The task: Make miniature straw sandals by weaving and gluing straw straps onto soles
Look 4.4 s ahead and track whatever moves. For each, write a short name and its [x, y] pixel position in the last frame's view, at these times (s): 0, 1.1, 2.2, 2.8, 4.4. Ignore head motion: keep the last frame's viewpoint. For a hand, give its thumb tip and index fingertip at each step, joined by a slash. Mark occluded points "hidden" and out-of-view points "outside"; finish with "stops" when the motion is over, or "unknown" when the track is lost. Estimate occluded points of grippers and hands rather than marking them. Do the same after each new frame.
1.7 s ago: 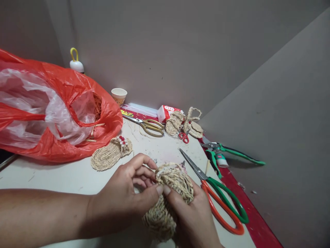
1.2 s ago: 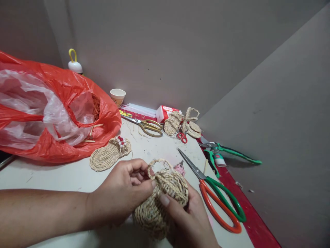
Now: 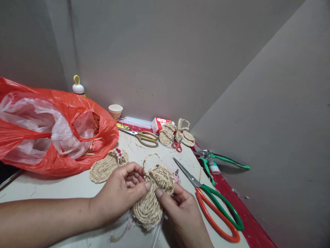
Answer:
miniature woven straw sandal without beads: [153, 196] [157, 195] [154, 205] [154, 203] [153, 195]
left hand: [151, 183]/[145, 180] [147, 181]/[145, 181] [154, 184]/[155, 184] [153, 210]/[170, 210] [149, 182]/[161, 178]
right hand: [155, 189]/[152, 182] [160, 185]/[156, 180] [149, 196]/[146, 189] [148, 206]/[146, 197] unknown

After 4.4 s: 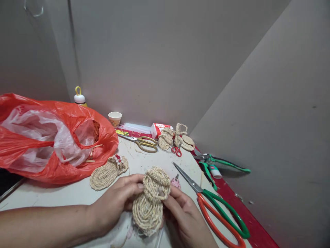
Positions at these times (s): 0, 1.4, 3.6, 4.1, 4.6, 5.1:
miniature woven straw sandal without beads: [152, 200] [148, 199] [149, 213] [150, 214] [151, 221] [149, 207]
left hand: [147, 188]/[159, 183] [146, 203]/[158, 194] [142, 209]/[155, 214] [145, 213]/[153, 216] [149, 214]/[156, 220] [153, 195]/[152, 198]

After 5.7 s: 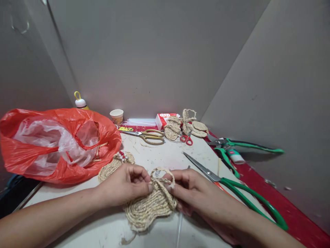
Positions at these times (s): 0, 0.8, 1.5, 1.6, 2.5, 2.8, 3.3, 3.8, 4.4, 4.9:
miniature woven straw sandal without beads: [151, 204] [150, 200] [160, 206] [161, 207] [164, 206] [164, 209] [163, 207] [166, 207] [169, 213] [164, 203]
left hand: [157, 187]/[150, 190] [156, 179]/[148, 178] [157, 183]/[150, 178] [157, 184]/[151, 179] [156, 189]/[151, 182] [157, 187]/[152, 184] [154, 187]/[152, 187] [148, 176]/[146, 165] [144, 187]/[161, 179] [161, 191]/[153, 187]
right hand: [163, 187]/[166, 196] [165, 179]/[160, 181] [151, 187]/[151, 177] [154, 185]/[152, 177] [159, 190]/[160, 186] [158, 190]/[165, 191] [155, 189]/[159, 188] [157, 185]/[158, 183] [162, 198]/[154, 178] [160, 181]/[158, 173]

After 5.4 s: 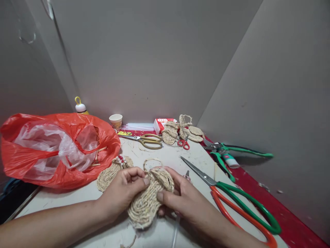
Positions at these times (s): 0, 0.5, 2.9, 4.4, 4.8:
miniature woven straw sandal without beads: [151, 196] [147, 187] [137, 198] [137, 184] [140, 194]
left hand: [154, 180]/[146, 183] [143, 178]/[142, 191] [151, 193]/[149, 188] [149, 176]/[144, 176] [155, 187]/[151, 186]
right hand: [157, 197]/[149, 176] [179, 178]/[175, 169] unknown

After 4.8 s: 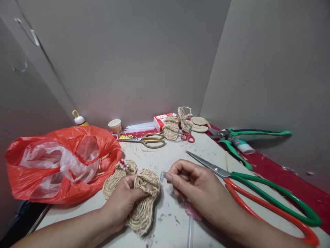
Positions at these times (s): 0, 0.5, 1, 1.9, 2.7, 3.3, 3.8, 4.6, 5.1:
miniature woven straw sandal without beads: [143, 200] [145, 208] [142, 201] stops
left hand: [158, 191]/[154, 191] [164, 199]/[157, 196] [156, 188]/[151, 188] [149, 190]/[150, 191] [153, 190]/[153, 187] [152, 193]/[151, 191] [156, 191]/[154, 187] [156, 193]/[153, 191] [152, 190]/[152, 192]
right hand: [164, 173]/[173, 183] [164, 187]/[160, 195] [167, 201]/[154, 201] [161, 190]/[157, 195] [161, 192]/[160, 195] [162, 195]/[163, 205] [163, 194]/[163, 206] [167, 198]/[167, 214] [165, 200]/[168, 217]

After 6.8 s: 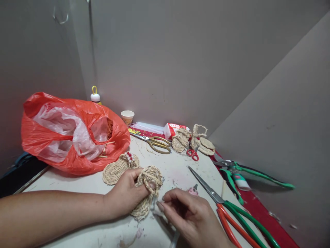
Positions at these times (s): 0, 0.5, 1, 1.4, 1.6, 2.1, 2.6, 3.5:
miniature woven straw sandal without beads: [146, 192] [150, 197] [154, 195] [158, 198] [157, 201] [159, 211] [157, 206] [156, 216]
left hand: [155, 185]/[153, 188] [158, 199]/[162, 191] [161, 195]/[168, 187] [156, 199]/[169, 208] [152, 204]/[161, 206] [150, 209]/[158, 213] [156, 204]/[160, 209] [160, 196]/[157, 206]
right hand: [162, 203]/[165, 210] [166, 200]/[165, 204] [171, 194]/[171, 192] [174, 207]/[163, 193] [175, 210]/[160, 199] [176, 215]/[162, 205] [169, 202]/[172, 200] [174, 197]/[166, 186]

